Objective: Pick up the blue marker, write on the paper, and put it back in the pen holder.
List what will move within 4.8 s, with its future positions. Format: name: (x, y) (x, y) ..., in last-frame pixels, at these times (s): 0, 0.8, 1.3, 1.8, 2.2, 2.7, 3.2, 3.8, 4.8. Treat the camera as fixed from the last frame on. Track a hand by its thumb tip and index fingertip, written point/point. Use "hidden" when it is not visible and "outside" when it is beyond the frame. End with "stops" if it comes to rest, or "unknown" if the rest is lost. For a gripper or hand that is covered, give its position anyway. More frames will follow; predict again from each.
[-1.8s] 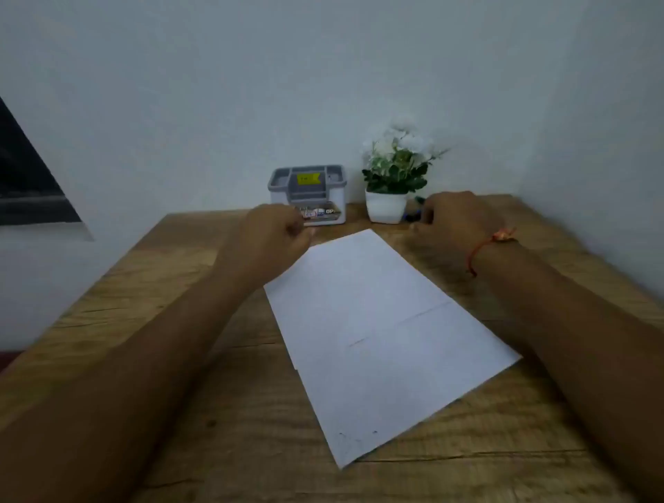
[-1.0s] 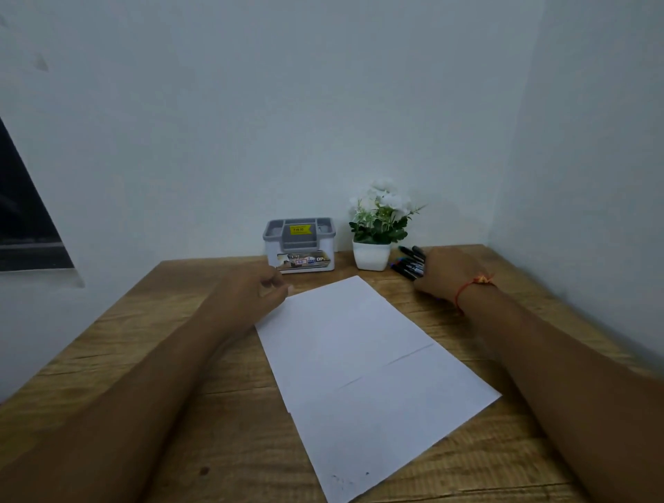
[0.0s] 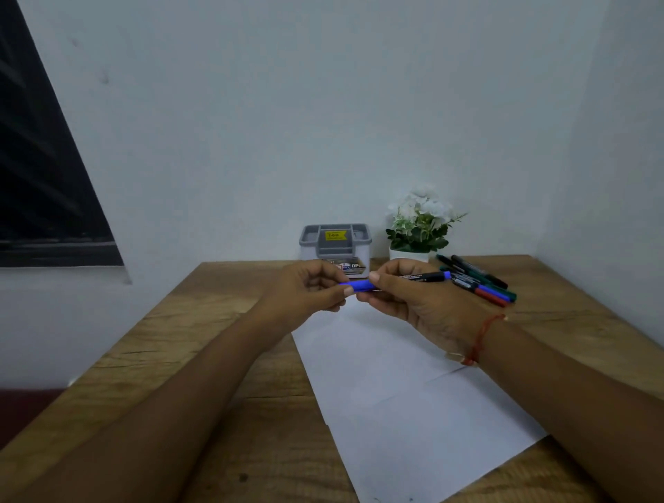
black marker with blue end: (407, 279) (404, 279) (376, 328) (376, 296) (324, 276) (322, 292) (318, 291) (321, 293) (321, 287)
blue marker cap: (358, 285) (298, 284) (282, 306) (276, 308) (275, 307) hidden hidden hidden hidden
left hand: (349, 290)/(346, 283) (298, 292)/(293, 284) (285, 315)/(275, 303) (295, 318)/(296, 311) (289, 316)/(294, 311) stops
right hand: (372, 275)/(372, 279) (402, 246)/(363, 282) (352, 343)/(344, 320) (349, 298)/(340, 294) (298, 286)/(296, 294) (299, 307)/(301, 311) (293, 304)/(301, 319) (296, 307)/(306, 311) (294, 304)/(305, 311)

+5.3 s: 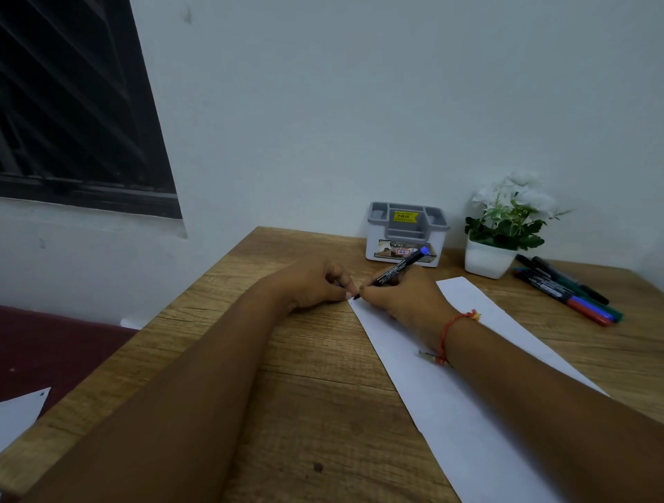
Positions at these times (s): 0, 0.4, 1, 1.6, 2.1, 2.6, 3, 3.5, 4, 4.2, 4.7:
right hand: (358, 285)/(367, 293) (358, 289)/(363, 296) (359, 288)/(369, 297) (375, 283)/(375, 294) (365, 286)/(368, 292) (367, 284)/(368, 288) (368, 287)/(367, 286) (367, 284)/(367, 288) (371, 281)/(370, 284) (372, 281)/(370, 283) (378, 282)/(374, 288)

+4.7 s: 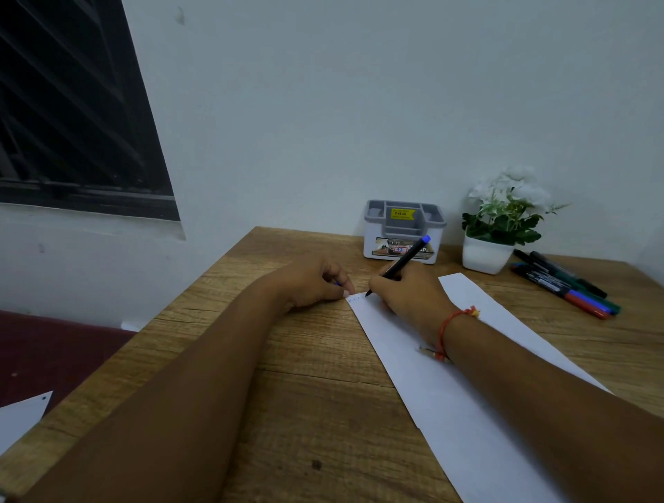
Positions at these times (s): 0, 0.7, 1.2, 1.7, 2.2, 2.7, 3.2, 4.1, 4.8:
black marker with blue end: (399, 265) (399, 269) (400, 268) (402, 265) (400, 261) (402, 259) (404, 259) (426, 252) (414, 250)
blue marker cap: hidden hidden (334, 281) (334, 282) (333, 281) (333, 281) (334, 283) (343, 282) (356, 258)
left hand: (349, 293)/(355, 290) (349, 294)/(355, 292) (349, 293)/(355, 292) (349, 294)/(355, 292) (348, 293)/(354, 291) (348, 293)/(354, 291) (349, 294)/(355, 292) (349, 290)/(341, 270) (354, 261)/(359, 251)
right hand: (375, 279)/(372, 286) (373, 282)/(377, 290) (376, 281)/(376, 289) (379, 280)/(377, 289) (379, 279)/(377, 286) (381, 278)/(379, 280) (381, 278)/(381, 282) (396, 254)/(383, 256) (408, 244)/(389, 244)

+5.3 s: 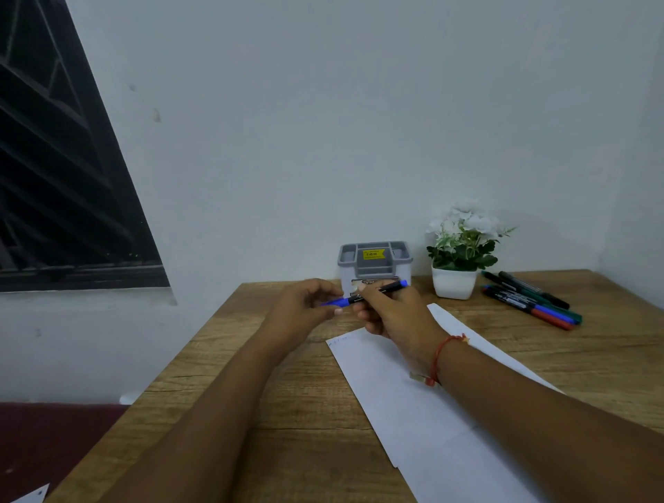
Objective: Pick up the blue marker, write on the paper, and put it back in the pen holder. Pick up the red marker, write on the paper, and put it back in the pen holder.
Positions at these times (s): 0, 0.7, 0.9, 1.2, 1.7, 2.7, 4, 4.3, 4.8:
black marker with blue end: (371, 294) (330, 255) (326, 243) (338, 250) (345, 259) stops
blue marker cap: (337, 303) (301, 258) (304, 236) (328, 236) (343, 251) stops
black marker with red end: (526, 308) (526, 308) (526, 308) (526, 308) (526, 308) (507, 300) (422, 296) stops
red marker cap: (552, 320) (552, 320) (552, 320) (552, 320) (552, 320) hidden (383, 304) (380, 307) (373, 306)
left hand: (340, 311)/(340, 294) (312, 258)/(295, 250) (312, 239)/(298, 228) (334, 243)/(317, 225) (336, 290)/(321, 266) (356, 317)/(350, 301) (385, 313)/(386, 300) (385, 322)/(376, 305) (373, 317)/(368, 306)
right hand: (360, 283)/(353, 297) (382, 266)/(378, 302) (366, 284)/(381, 313) (361, 290)/(371, 308) (375, 282)/(382, 299) (520, 300)/(529, 295) (397, 281)/(398, 292) (392, 281)/(383, 294) (401, 288)/(381, 286)

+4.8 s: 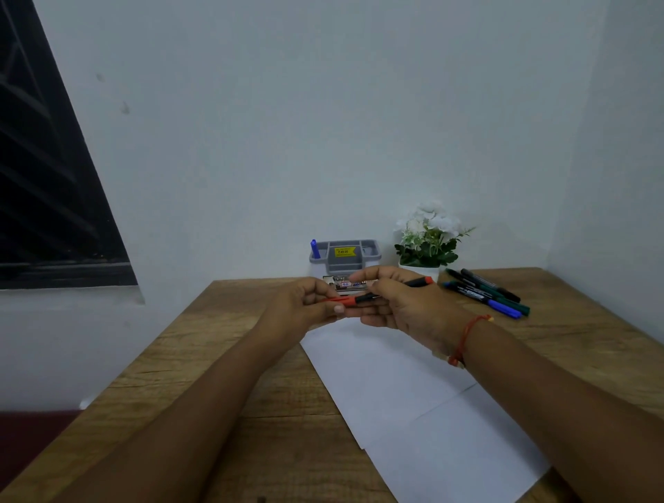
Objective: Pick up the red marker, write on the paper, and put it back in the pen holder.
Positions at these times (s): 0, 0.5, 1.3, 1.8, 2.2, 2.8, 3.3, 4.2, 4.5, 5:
black marker with red end: (384, 292) (385, 295) (366, 284) (350, 304) (348, 307) (351, 304) (352, 304) (351, 300) stops
red marker cap: (341, 301) (309, 314) (301, 323) (296, 326) stops
left hand: (341, 310)/(336, 300) (311, 316)/(311, 312) (319, 333)/(319, 311) (319, 334)/(322, 321) stops
right hand: (367, 283)/(348, 280) (395, 250)/(355, 297) (343, 299)/(344, 299) (337, 323)/(336, 324) (334, 325)/(336, 328) (336, 324)/(339, 326) (335, 321)/(337, 323) (333, 321)/(337, 324) (334, 318)/(337, 322) (336, 316)/(343, 325)

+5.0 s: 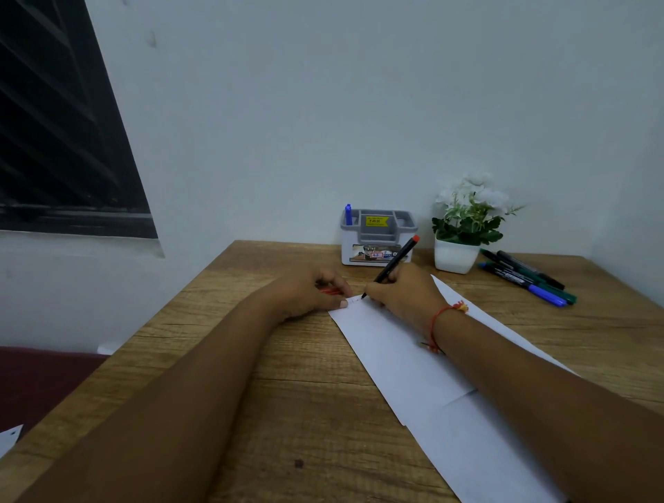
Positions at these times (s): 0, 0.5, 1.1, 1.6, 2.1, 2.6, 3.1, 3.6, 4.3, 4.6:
left hand: (351, 302)/(355, 292) (350, 302)/(356, 292) (349, 302)/(355, 292) (349, 303)/(355, 291) (348, 302)/(352, 284) (347, 304)/(347, 274) stops
right hand: (368, 286)/(373, 295) (373, 288)/(373, 294) (372, 288)/(372, 294) (372, 289)/(374, 295) (372, 288)/(375, 294) (373, 287)/(377, 294) (380, 279)/(379, 286) stops

